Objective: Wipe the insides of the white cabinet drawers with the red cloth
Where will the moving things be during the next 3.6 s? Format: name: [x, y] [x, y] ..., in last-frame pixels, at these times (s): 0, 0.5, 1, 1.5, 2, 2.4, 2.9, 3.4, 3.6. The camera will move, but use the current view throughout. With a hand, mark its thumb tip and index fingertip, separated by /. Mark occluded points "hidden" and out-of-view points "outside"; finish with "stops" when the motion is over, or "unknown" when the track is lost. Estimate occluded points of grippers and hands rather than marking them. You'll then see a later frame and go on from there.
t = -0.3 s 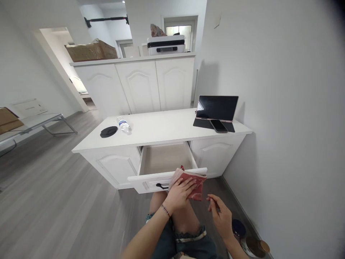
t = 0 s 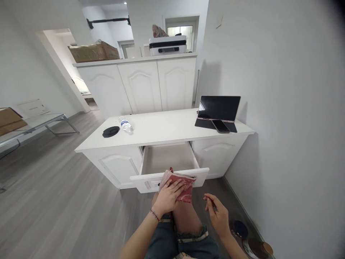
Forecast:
red patterned cloth: [181, 186] [153, 190] [143, 190] [163, 193] [186, 191] [198, 181] [175, 178] [142, 184] [129, 185]
left hand: [180, 198]/[187, 185] [152, 200]/[159, 187] [155, 195]/[144, 185] [168, 192]/[169, 191] [182, 188]/[185, 185] [185, 175]/[193, 171] [162, 178]/[174, 170] [128, 190]/[141, 177] [118, 192]/[129, 176]
right hand: [208, 200]/[204, 197] [204, 201]/[200, 197] [200, 200]/[197, 197] [204, 200]/[200, 197] [213, 199]/[209, 196] [225, 198]/[222, 195] [212, 199]/[209, 196] [180, 193]/[175, 186] [176, 192]/[171, 184]

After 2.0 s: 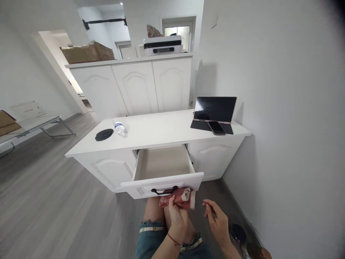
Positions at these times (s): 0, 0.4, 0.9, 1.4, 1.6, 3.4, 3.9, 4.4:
red patterned cloth: [180, 198] [192, 188] [168, 185] [132, 192] [118, 194] hidden hidden [154, 237]
white drawer with black handle: [163, 178] [163, 178] [163, 178] [164, 178] [164, 179] [163, 155] stops
left hand: [176, 194]/[178, 191] [179, 182]/[186, 177] [154, 186]/[167, 176] [117, 199]/[132, 184] [105, 202]/[118, 184] unknown
right hand: [207, 207]/[204, 203] [220, 206]/[216, 202] [206, 207]/[203, 203] [174, 201]/[168, 192] [169, 199]/[165, 190] [165, 164]/[164, 158] [172, 191]/[168, 188] [174, 187]/[171, 185]

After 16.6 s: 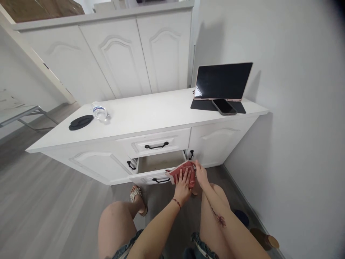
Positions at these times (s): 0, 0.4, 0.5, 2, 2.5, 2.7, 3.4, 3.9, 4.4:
red patterned cloth: [183, 174] [182, 176] [182, 178] [142, 184] [139, 180] [140, 178] [152, 174] [165, 170] [182, 168]
left hand: [190, 186]/[190, 170] [187, 186]/[192, 175] [185, 187]/[191, 176] [141, 193]/[148, 188] [137, 189]/[147, 182] [136, 189]/[147, 183] [148, 187]/[160, 180] [167, 185]/[176, 176] [187, 184]/[193, 173]

